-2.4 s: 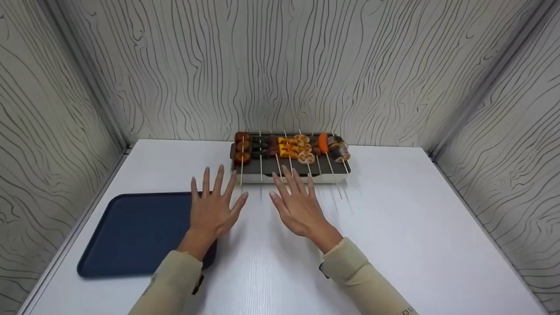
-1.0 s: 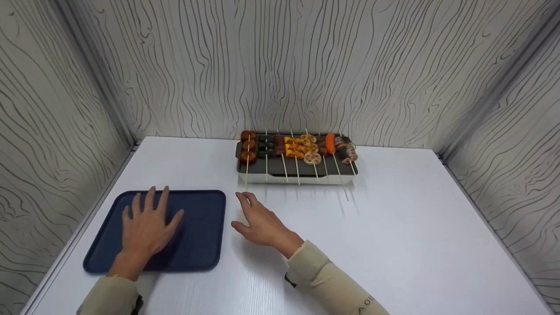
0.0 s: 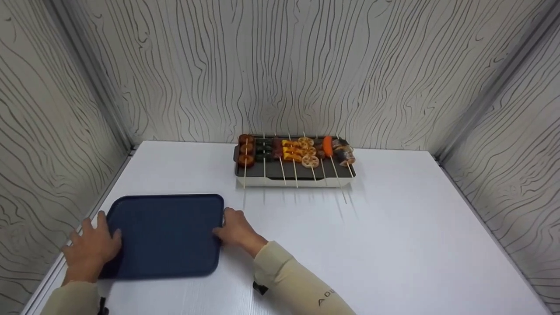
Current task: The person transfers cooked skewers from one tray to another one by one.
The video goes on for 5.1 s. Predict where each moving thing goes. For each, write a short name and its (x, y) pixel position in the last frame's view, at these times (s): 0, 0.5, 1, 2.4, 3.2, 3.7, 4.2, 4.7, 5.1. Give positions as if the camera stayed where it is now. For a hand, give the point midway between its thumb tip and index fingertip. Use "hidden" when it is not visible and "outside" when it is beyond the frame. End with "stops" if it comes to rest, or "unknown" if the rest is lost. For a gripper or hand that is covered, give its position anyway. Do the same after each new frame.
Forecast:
dark blue plastic tray: (163, 235) (163, 235) (162, 235) (176, 232) (202, 229) (225, 227) (241, 225) (264, 226) (279, 226)
left hand: (117, 229) (113, 237) (112, 241) (120, 236) (147, 233) (171, 232) (187, 231) (211, 229) (227, 229)
right hand: (226, 234) (227, 234) (227, 234) (246, 227) (272, 223) (292, 223) (307, 224) (328, 226) (342, 226)

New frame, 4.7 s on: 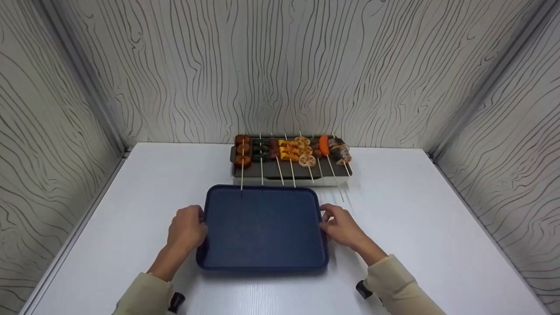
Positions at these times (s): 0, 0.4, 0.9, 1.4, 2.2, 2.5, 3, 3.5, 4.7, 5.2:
dark blue plastic tray: (263, 227) (278, 226) (291, 228) (297, 231) stops
left hand: (209, 231) (226, 231) (239, 232) (244, 237) (246, 238) stops
right hand: (326, 225) (340, 224) (352, 224) (355, 227) (354, 229) (354, 230) (354, 229) (354, 229) (354, 230) (358, 223)

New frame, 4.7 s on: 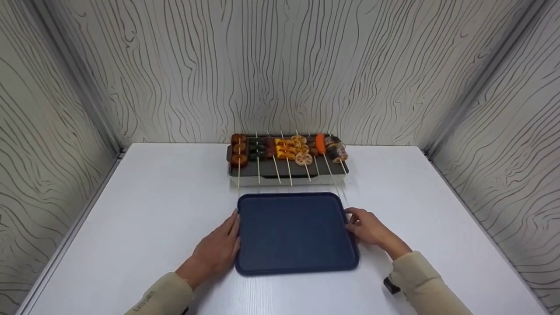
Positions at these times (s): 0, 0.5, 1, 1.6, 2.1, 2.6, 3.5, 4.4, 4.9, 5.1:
fish chunk skewer: (338, 152) (338, 152) (338, 152) (338, 152) (338, 152) (338, 152) (340, 151) (355, 154) (357, 160) (357, 162)
right hand: (352, 227) (355, 220) (360, 196) (357, 180) (355, 180) (350, 183) (354, 178) (369, 184) (372, 192) (373, 195)

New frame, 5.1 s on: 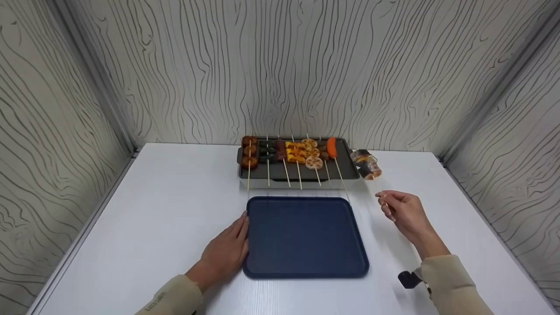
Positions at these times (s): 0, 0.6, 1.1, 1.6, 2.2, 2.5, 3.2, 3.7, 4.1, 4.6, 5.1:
fish chunk skewer: (368, 167) (369, 182) (373, 198) (369, 208) (367, 216) (362, 219) (354, 222) stops
right hand: (384, 201) (388, 221) (393, 238) (392, 251) (390, 257) (385, 259) (375, 260) (371, 266) stops

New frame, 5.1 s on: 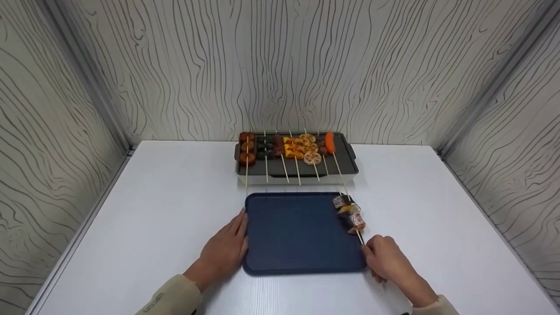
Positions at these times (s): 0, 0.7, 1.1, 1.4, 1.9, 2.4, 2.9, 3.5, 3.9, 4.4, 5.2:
right hand: (368, 260) (370, 260) (369, 260) (370, 259) (379, 246) (385, 213) (369, 195) (351, 193) (346, 193) (347, 195) (356, 197)

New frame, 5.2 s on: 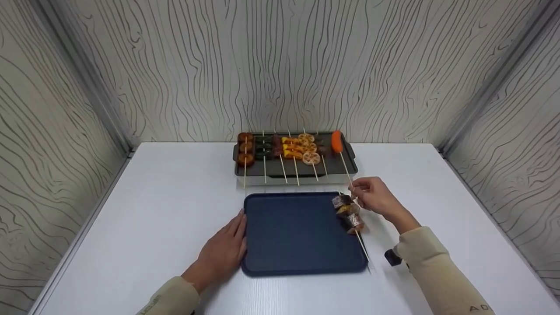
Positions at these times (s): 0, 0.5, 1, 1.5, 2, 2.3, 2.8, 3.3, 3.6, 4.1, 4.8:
orange sausage skewer: (337, 145) (342, 145) (350, 148) (357, 155) (358, 171) (354, 182) (340, 204) (333, 211) (331, 213) stops
right hand: (355, 197) (361, 200) (372, 208) (381, 220) (385, 242) (385, 256) (377, 274) (369, 279) (365, 282) (362, 284) (361, 286)

